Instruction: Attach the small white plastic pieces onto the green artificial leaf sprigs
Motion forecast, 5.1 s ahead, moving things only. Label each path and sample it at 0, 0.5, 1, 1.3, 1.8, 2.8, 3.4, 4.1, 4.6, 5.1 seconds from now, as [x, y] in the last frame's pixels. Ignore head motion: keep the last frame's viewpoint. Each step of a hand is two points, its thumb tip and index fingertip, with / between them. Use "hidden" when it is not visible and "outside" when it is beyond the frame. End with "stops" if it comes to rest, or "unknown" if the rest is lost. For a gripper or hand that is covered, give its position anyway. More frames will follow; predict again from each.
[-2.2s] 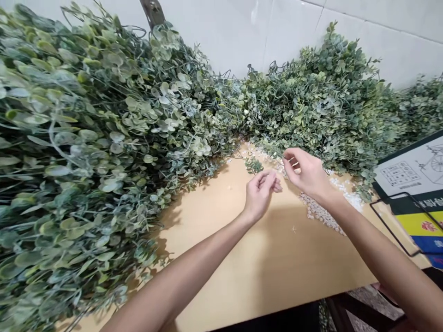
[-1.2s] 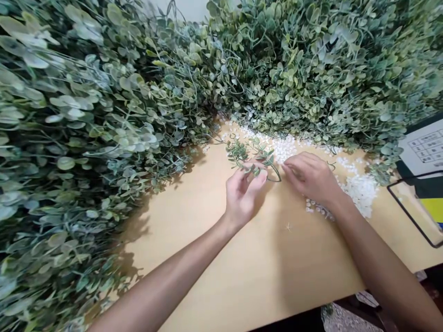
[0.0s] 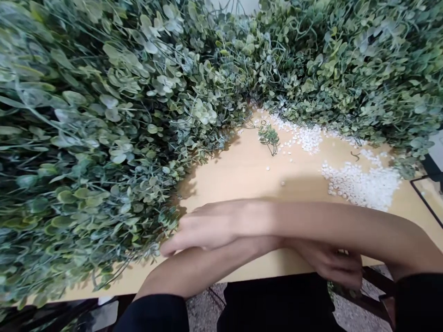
green artificial leaf sprig: hidden hidden [357, 229] [305, 156] [280, 137] [308, 162] [297, 178] [295, 180] stops
left hand: [352, 276]/[340, 269] [352, 273]/[340, 270] [338, 226]/[343, 208] [311, 161]/[294, 157] [293, 147]/[274, 149] [310, 160]/[302, 156] [305, 155]/[301, 163] [306, 155]/[300, 165] [309, 157]/[302, 168] [304, 154]/[300, 164]
right hand: [193, 239]/[176, 259] [209, 226]/[207, 239] [299, 154]/[299, 150] [316, 146]/[321, 141] [298, 179]/[300, 174] [323, 145]/[324, 143] [315, 153]/[317, 149] [313, 156]/[315, 152] stops

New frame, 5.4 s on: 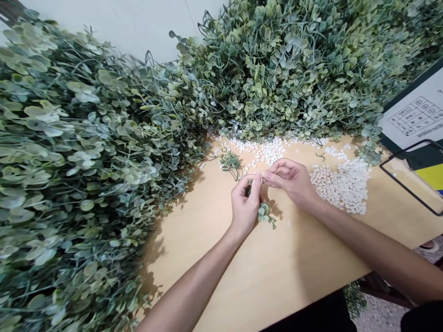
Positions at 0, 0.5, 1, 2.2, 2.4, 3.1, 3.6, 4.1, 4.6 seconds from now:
green artificial leaf sprig: [262, 206] [261, 182] [290, 215] [263, 183] [264, 184] [263, 184] stops
left hand: [261, 176]/[263, 184] [269, 188]/[259, 171] [303, 235]/[298, 218] [280, 184]/[266, 179] [278, 182]/[268, 181] [268, 176]/[267, 188] [270, 176]/[265, 187] [270, 176]/[263, 189] [268, 175]/[262, 188]
right hand: [264, 179]/[271, 174] [277, 158]/[281, 153] [268, 182]/[258, 177] [284, 159]/[286, 148] [283, 163]/[284, 151] [277, 165]/[278, 155] [274, 171]/[275, 159] [271, 173]/[274, 162] [271, 174]/[274, 162]

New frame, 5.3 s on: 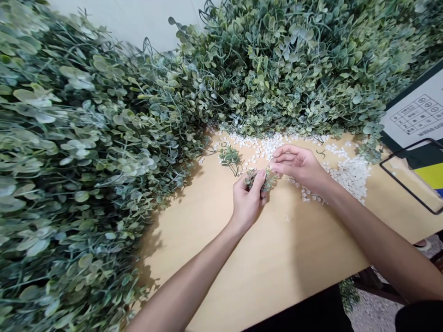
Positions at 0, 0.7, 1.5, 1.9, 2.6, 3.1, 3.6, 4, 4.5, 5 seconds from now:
green artificial leaf sprig: [259, 182] [259, 182] [259, 183] [259, 184] [310, 240] [300, 237] [249, 175] [254, 179] [254, 178] [250, 180]
right hand: [271, 170]/[274, 158] [270, 171]/[274, 160] [270, 180]/[275, 168] [268, 181]/[273, 169] [251, 189]/[253, 185] [241, 188]/[238, 191] [271, 162]/[277, 156] [273, 164]/[280, 155] [272, 169]/[278, 159] [272, 173]/[279, 160]

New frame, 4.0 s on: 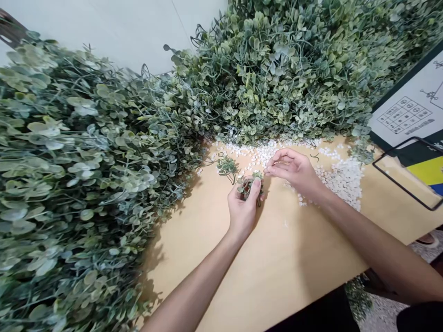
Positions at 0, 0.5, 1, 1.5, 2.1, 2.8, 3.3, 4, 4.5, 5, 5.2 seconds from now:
green artificial leaf sprig: [251, 186] [250, 186] [247, 188] [246, 188] [248, 189] [248, 189] [246, 189] [248, 189] [328, 209] hidden hidden
left hand: [259, 180]/[256, 183] [258, 179]/[255, 183] [260, 179]/[255, 185] [258, 178]/[251, 189] [261, 180]/[255, 191] [261, 181]/[256, 189] [261, 180]/[255, 189] [261, 180]/[260, 189] [245, 179]/[225, 169] [235, 182]/[222, 170] [235, 182]/[223, 175]
right hand: [267, 171]/[274, 162] [266, 176]/[272, 166] [267, 180]/[273, 166] [267, 180]/[273, 167] [265, 184]/[272, 171] [262, 186]/[269, 177] [261, 188]/[269, 179] [264, 187]/[272, 173] [374, 193]/[368, 165] [389, 217]/[391, 174] [338, 212]/[350, 172]

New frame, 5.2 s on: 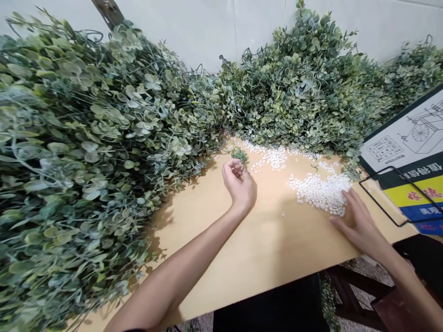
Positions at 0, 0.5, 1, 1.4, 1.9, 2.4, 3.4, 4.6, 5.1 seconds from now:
green artificial leaf sprig: [239, 157] [251, 152] [259, 163] [262, 173] [255, 178] [251, 168] [268, 174] [272, 174] [271, 189]
pile of small white plastic pieces: [322, 192] [303, 178] [284, 161] [280, 155] [287, 149] stops
left hand: [247, 171]/[239, 162] [250, 166]/[241, 160] [250, 166]/[245, 166] [252, 166]/[245, 165] [242, 160]/[249, 166] [251, 169]/[240, 163] [262, 170]/[257, 164] [270, 176]/[266, 168] [269, 182]/[271, 180]
right hand: [327, 211]/[341, 182] [294, 184]/[306, 166] [278, 165]/[288, 152] [282, 158]/[287, 150] [301, 147]/[299, 148] [292, 168]/[288, 207] [289, 171]/[284, 169] [284, 180]/[284, 177] [285, 168]/[289, 166]

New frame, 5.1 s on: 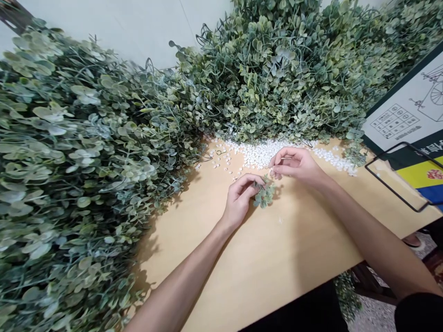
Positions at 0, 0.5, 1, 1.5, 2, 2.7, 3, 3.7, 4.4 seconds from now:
green artificial leaf sprig: [264, 193] [267, 191] [270, 186] [266, 191] [266, 195] [264, 195] [265, 196] [260, 183] [262, 185]
left hand: [258, 187]/[260, 184] [267, 182]/[264, 176] [262, 180]/[260, 175] [260, 177]/[265, 180] [264, 179]/[267, 184] [261, 178]/[262, 184] [262, 179]/[263, 185] [252, 175]/[254, 170] [258, 177]/[258, 178]
right hand: [272, 170]/[277, 166] [270, 171]/[275, 167] [268, 170]/[274, 167] [267, 169]/[274, 166] [264, 174]/[270, 169] [261, 179]/[270, 172] [261, 180]/[271, 173] [277, 159]/[279, 155] [273, 168]/[269, 167]

